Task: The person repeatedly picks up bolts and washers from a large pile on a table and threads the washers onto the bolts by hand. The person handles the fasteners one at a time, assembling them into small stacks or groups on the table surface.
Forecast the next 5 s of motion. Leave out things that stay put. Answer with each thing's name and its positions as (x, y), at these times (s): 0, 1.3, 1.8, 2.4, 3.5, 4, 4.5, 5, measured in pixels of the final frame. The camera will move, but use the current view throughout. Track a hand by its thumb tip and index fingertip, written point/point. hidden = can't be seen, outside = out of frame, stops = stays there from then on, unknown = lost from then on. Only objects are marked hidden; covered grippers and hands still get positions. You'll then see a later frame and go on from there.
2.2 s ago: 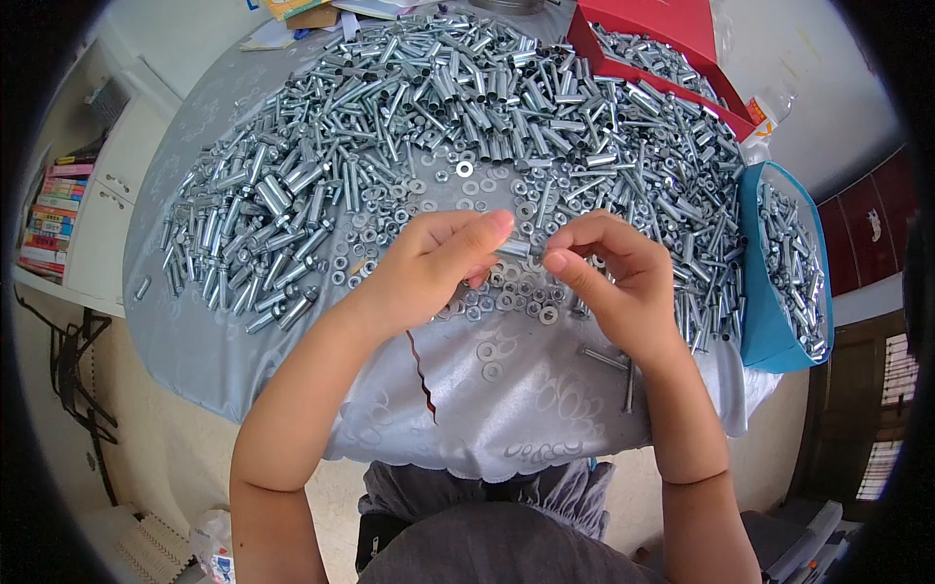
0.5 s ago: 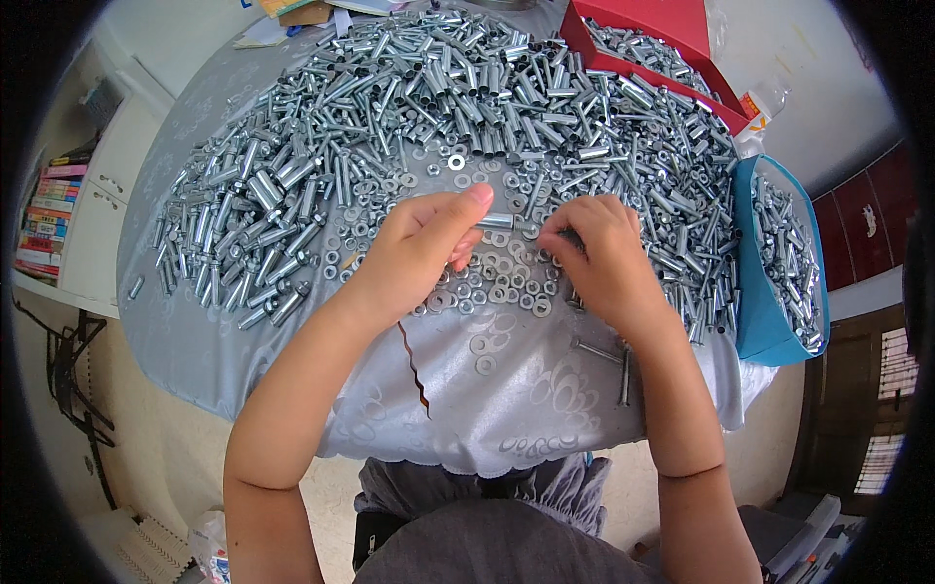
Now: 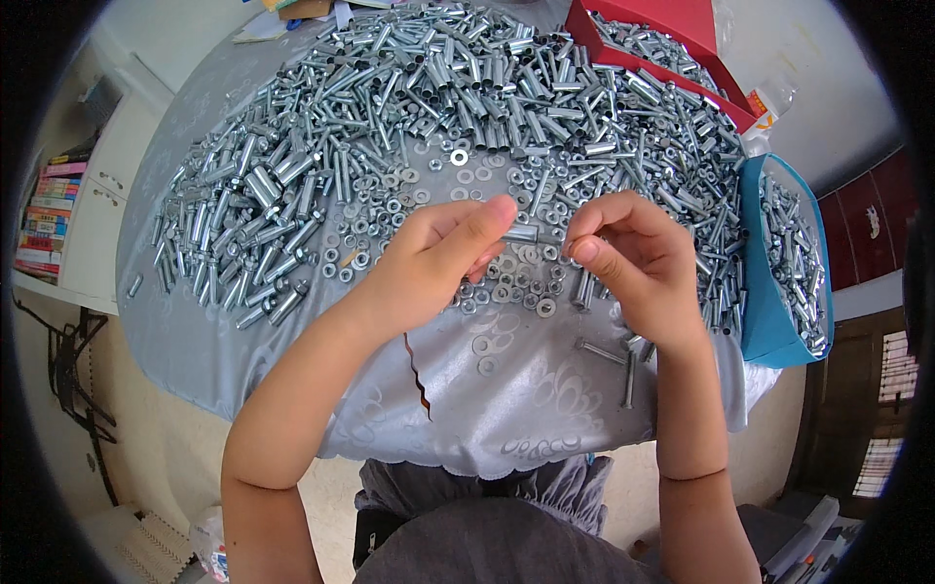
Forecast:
steel bolt with sleeve: (519, 234) (502, 220) (491, 202) (506, 219) (514, 229) (524, 243) (532, 258) (530, 256)
flat steel washer: (567, 245) (524, 223) (513, 201) (527, 222) (533, 231) (542, 246) (552, 263) (549, 261)
steel hex nut: hidden hidden hidden (558, 240) (551, 234) (549, 249) (562, 266) (560, 264)
left hand: (504, 199)/(484, 265) (486, 178)/(460, 248) (475, 163)/(446, 229) (489, 180)/(464, 248) (498, 202)/(484, 260) (518, 229)/(498, 256) (530, 245)/(508, 272) (523, 242)/(511, 259)
right hand: (575, 249)/(574, 232) (550, 276)/(554, 215) (540, 292)/(529, 272) (561, 248)/(564, 221) (549, 252)/(551, 222) (545, 276)/(560, 291) (539, 279)/(569, 276) (537, 281)/(556, 261)

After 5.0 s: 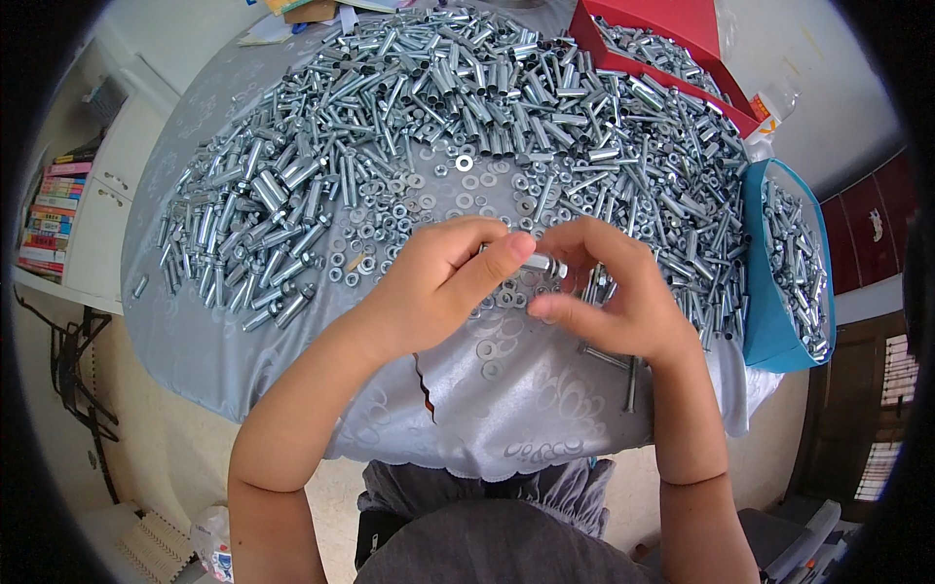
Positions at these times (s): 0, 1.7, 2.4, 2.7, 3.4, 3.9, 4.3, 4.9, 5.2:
left hand: (527, 248)/(515, 265) (530, 248)/(521, 272) (531, 255)/(521, 278) (533, 264)/(505, 280) (203, 131)/(233, 154) (504, 237)/(483, 243) (510, 266)/(498, 249) (348, 155)/(356, 136) (361, 176)/(377, 155)
right hand: (540, 286)/(559, 266) (546, 296)/(562, 278) (539, 302)/(557, 284) (538, 296)/(561, 290) (604, 207)/(593, 230) (658, 174)/(640, 197) (643, 191)/(644, 206) (626, 203)/(632, 216) (628, 204)/(634, 215)

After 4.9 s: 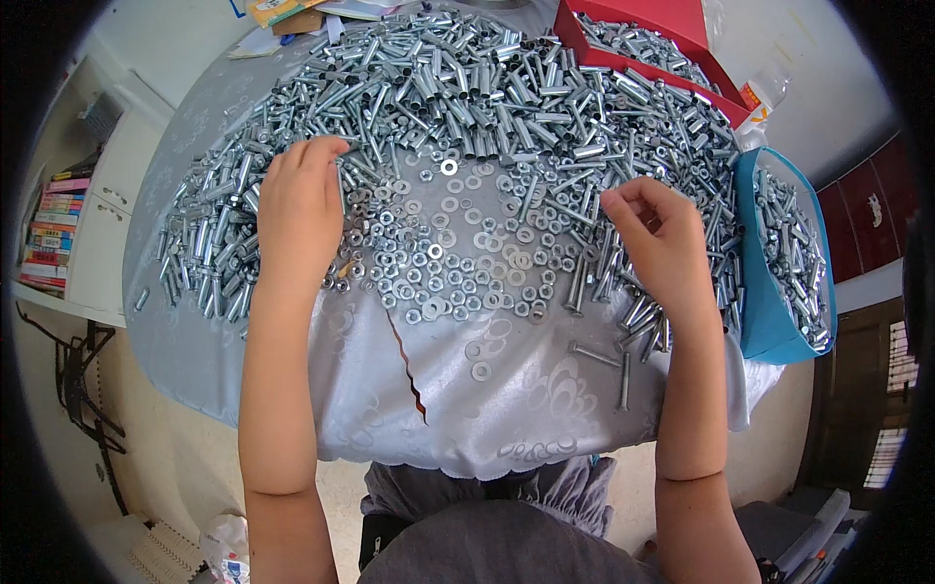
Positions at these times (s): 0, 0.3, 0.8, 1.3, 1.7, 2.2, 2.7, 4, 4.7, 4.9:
long steel bolt: hidden hidden hidden hidden hidden hidden hidden (467, 248) (454, 233) (455, 237)
steel sleeve tube: hidden hidden hidden hidden hidden hidden (646, 193) (543, 219) (525, 225) (519, 232)
left hand: (334, 165)/(341, 147) (348, 185)/(363, 163) (337, 188)/(364, 164) (370, 187)/(383, 175) (383, 185)/(394, 176) (395, 177)/(411, 166) (421, 191)/(437, 177) (496, 252)/(503, 223) (493, 235)/(496, 197) (496, 240)/(497, 193)
right hand: (611, 199)/(619, 212) (613, 200)/(621, 211) (609, 204)/(619, 213) (622, 197)/(630, 206) (663, 180)/(667, 191) (696, 174)/(700, 187) (641, 195)/(643, 184) (542, 236)/(541, 202) (549, 226)/(538, 217) (537, 238)/(530, 229)

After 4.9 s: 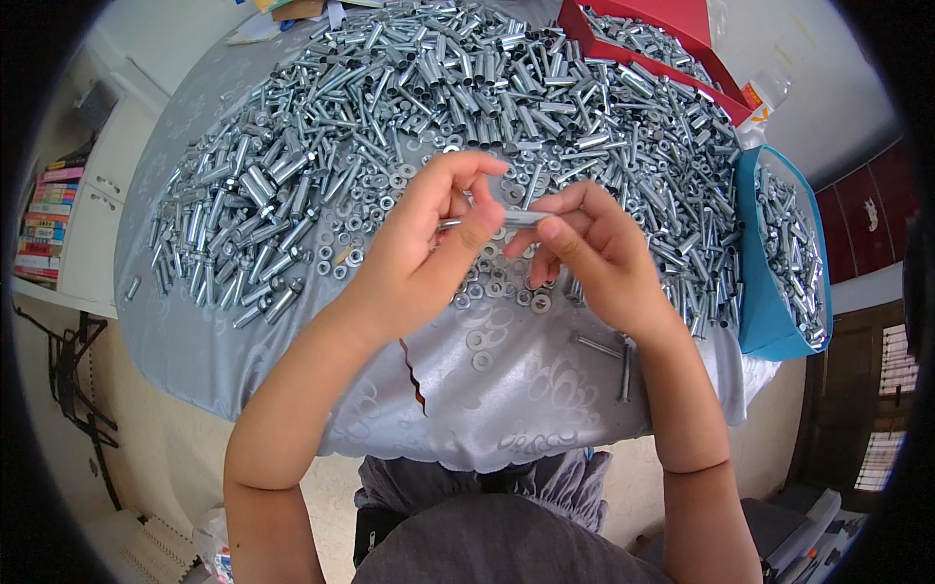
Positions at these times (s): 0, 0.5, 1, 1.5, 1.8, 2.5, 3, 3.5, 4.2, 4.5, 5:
long steel bolt: (460, 222) (495, 255) (492, 260) (430, 217) (418, 210) (456, 264) (451, 261) (414, 220) (367, 168) hidden hidden
steel sleeve tube: (524, 219) (499, 253) (496, 259) (430, 217) (418, 210) (456, 264) (451, 261) (414, 220) (367, 168) hidden hidden
flat steel washer: (475, 340) (475, 340) (475, 340) (475, 340) (471, 344) (516, 261) (516, 257) hidden hidden hidden hidden
left hand: (503, 225)/(504, 179) (544, 276)/(528, 234) (527, 277)/(516, 248) (474, 209)/(467, 214) (461, 193)/(458, 207) (505, 271)/(496, 276) (510, 257)/(495, 268) (504, 212)/(498, 219) (371, 134)/(391, 151) (388, 139)/(406, 159) (419, 154)/(435, 171)
right hand: (544, 226)/(536, 216) (525, 253)/(513, 240) (532, 261)/(533, 242) (532, 300)/(540, 287) (500, 357)/(488, 337) (523, 275)/(526, 254) (521, 269)/(525, 248) (582, 216)/(587, 180) (548, 219)/(543, 203) (506, 202)/(498, 186) (481, 186)/(487, 180)

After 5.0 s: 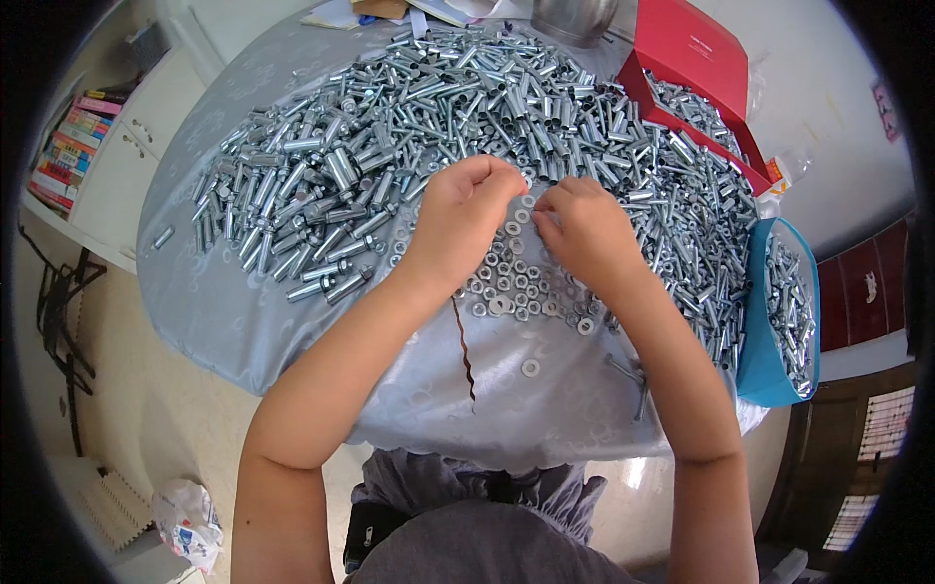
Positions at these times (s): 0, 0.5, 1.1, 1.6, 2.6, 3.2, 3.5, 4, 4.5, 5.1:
long steel bolt: hidden hidden hidden hidden hidden (574, 273) (574, 271) (552, 269) (564, 285) (567, 290)
flat steel washer: hidden (579, 253) (573, 255) (580, 261) (553, 231) (559, 245) (562, 253) (566, 266) (571, 284) (574, 291)
steel hex nut: hidden hidden hidden hidden hidden (587, 276) (585, 276) (579, 272) (577, 288) (581, 295)
left hand: (517, 178)/(524, 196) (560, 253)/(556, 265) (575, 257)/(562, 274) (577, 255)/(570, 268) (543, 228)/(545, 241) (570, 275)/(574, 281) (570, 275)/(574, 281) (570, 247)/(576, 255) (575, 250)/(570, 261) (580, 258)/(576, 268)
right hand: (544, 216)/(550, 211) (587, 253)/(580, 253) (574, 262)/(578, 249) (568, 279)/(575, 258) (590, 329)/(585, 309) (589, 307)/(604, 274) (585, 297)/(601, 264) (578, 294)/(589, 262) (573, 306)/(569, 312) (565, 330)/(573, 306)

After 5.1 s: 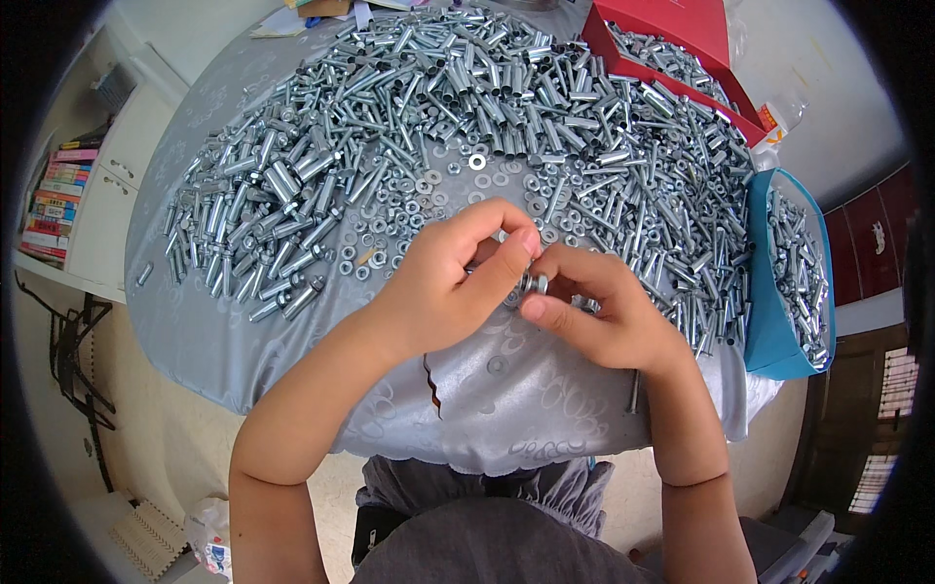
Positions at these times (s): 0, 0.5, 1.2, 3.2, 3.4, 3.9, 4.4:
left hand: (531, 244)/(531, 255) (524, 238)/(525, 248) (519, 235)/(525, 245) (522, 244)/(527, 251) (457, 182)/(467, 189) (205, 127)/(220, 117) (387, 129)/(392, 117)
right hand: (523, 328)/(535, 297) (531, 313)/(544, 298) (529, 304)/(545, 271) (520, 314)/(555, 315) (531, 289)/(532, 304) (549, 269)/(524, 289) (665, 201)/(672, 193)

